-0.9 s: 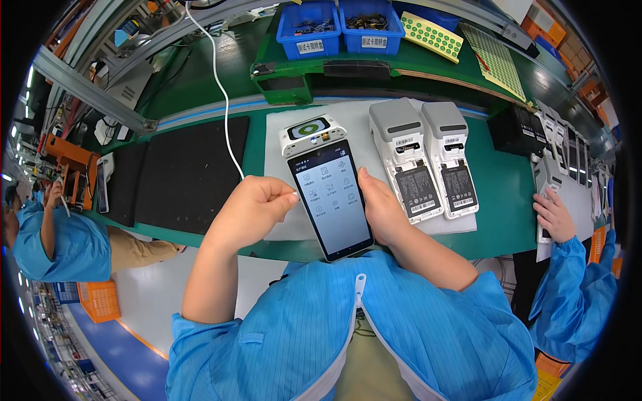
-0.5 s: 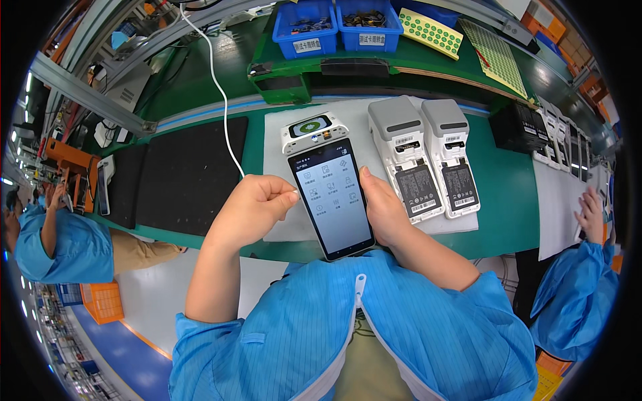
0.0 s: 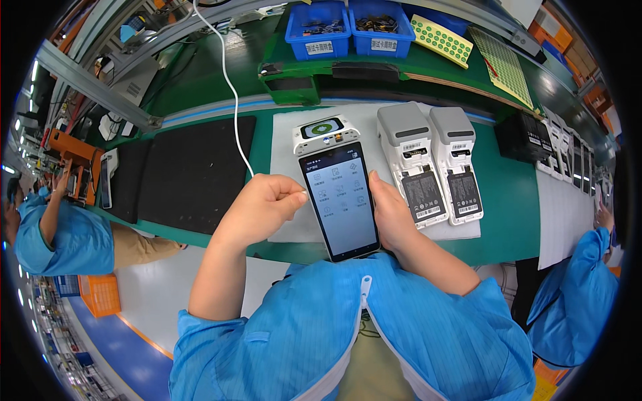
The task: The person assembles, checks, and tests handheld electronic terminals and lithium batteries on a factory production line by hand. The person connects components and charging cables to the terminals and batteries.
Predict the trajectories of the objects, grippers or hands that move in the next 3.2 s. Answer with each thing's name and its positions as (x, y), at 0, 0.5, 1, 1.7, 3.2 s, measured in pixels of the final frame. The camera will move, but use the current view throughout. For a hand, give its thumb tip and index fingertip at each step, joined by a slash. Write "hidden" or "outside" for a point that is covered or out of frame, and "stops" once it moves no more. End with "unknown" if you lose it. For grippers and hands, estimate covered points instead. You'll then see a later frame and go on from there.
white handheld payment terminal: (337, 190) (341, 190) (347, 189) (344, 192) (366, 189)
white charging cable: (237, 118) (235, 111) (239, 111) (240, 108) (223, 112)
left hand: (304, 197)/(303, 205) (307, 193)/(302, 205) (310, 194)/(306, 203) (308, 181)/(310, 185) (285, 174)/(280, 173)
right hand: (371, 171)/(340, 179) (370, 172)/(343, 180) (377, 171)/(346, 176) (379, 162)/(324, 171) (346, 129)/(351, 97)

